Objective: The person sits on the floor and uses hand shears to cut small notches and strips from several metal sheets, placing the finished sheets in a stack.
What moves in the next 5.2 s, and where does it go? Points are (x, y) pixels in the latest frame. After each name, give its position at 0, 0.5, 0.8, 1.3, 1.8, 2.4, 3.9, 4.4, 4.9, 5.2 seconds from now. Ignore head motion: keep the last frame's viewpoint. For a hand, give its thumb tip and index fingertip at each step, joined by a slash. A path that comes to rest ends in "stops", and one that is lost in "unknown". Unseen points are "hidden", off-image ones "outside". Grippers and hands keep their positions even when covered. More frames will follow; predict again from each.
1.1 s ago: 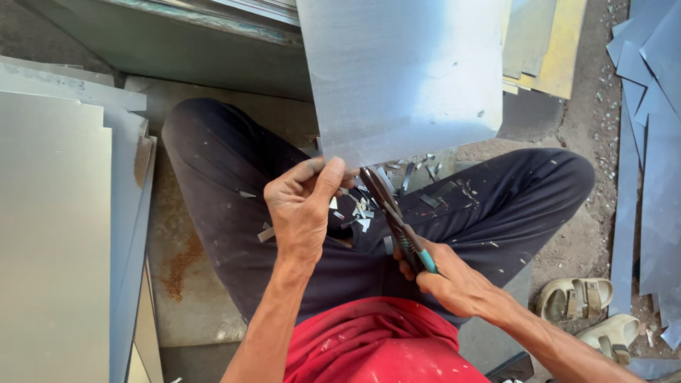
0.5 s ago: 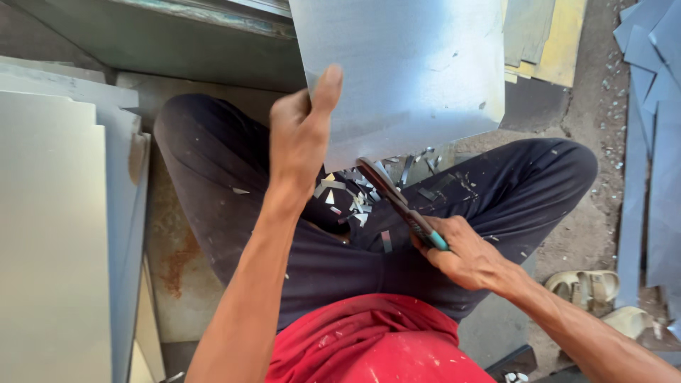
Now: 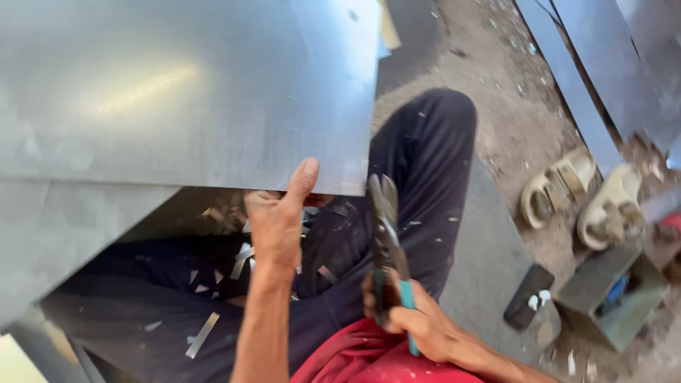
notched silver metal sheet: (181, 85) (272, 65) (274, 70) (187, 123) (158, 177) (156, 154) (247, 46) (124, 74) outside outside
teal-handled hand shears: (389, 255) (376, 234) (372, 233) (416, 280) (366, 260) (392, 267) (388, 236) (423, 219) (423, 219) (492, 231)
left hand: (309, 167)/(311, 174) (356, 153)/(354, 154) (358, 156)/(356, 158) (283, 216)/(286, 213) (305, 261)/(274, 228) (288, 245)/(277, 236) (342, 183)/(326, 175) (294, 167)/(290, 155) (47, 116)/outside outside
right hand: (394, 313)/(368, 293) (371, 300)/(348, 276) (364, 298)/(349, 277) (451, 329)/(411, 296) (414, 295)/(379, 272) (434, 300)/(432, 291) (420, 277)/(416, 262) (424, 270)/(411, 261) (421, 268)/(403, 254) (467, 256)/(460, 247)

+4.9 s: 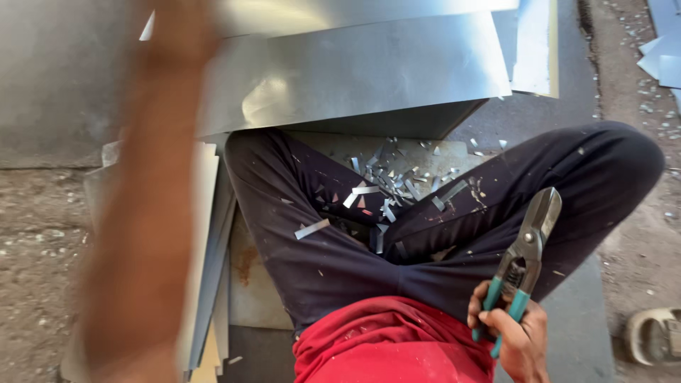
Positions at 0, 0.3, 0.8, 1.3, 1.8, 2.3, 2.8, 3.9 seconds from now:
notched silver metal sheet: (319, 13) (68, 170) (148, 204) stops
teal-handled hand shears: (521, 266) (597, 308) hidden hidden hidden (529, 232) stops
left hand: (333, 36)/(320, 11) (160, 165)/(142, 150) (156, 220)/(141, 212) (381, 261)/(377, 221) (384, 348)/(390, 297) (428, 307)/(423, 270) (374, 284)/(372, 251) (433, 94)/(448, 34)
right hand: (491, 314)/(479, 293) (551, 325)/(548, 313) (571, 255)/(570, 255) (543, 278)/(552, 272) (496, 231)/(503, 206) (443, 224)/(453, 192) (460, 262)/(430, 246) (457, 213)/(465, 180)

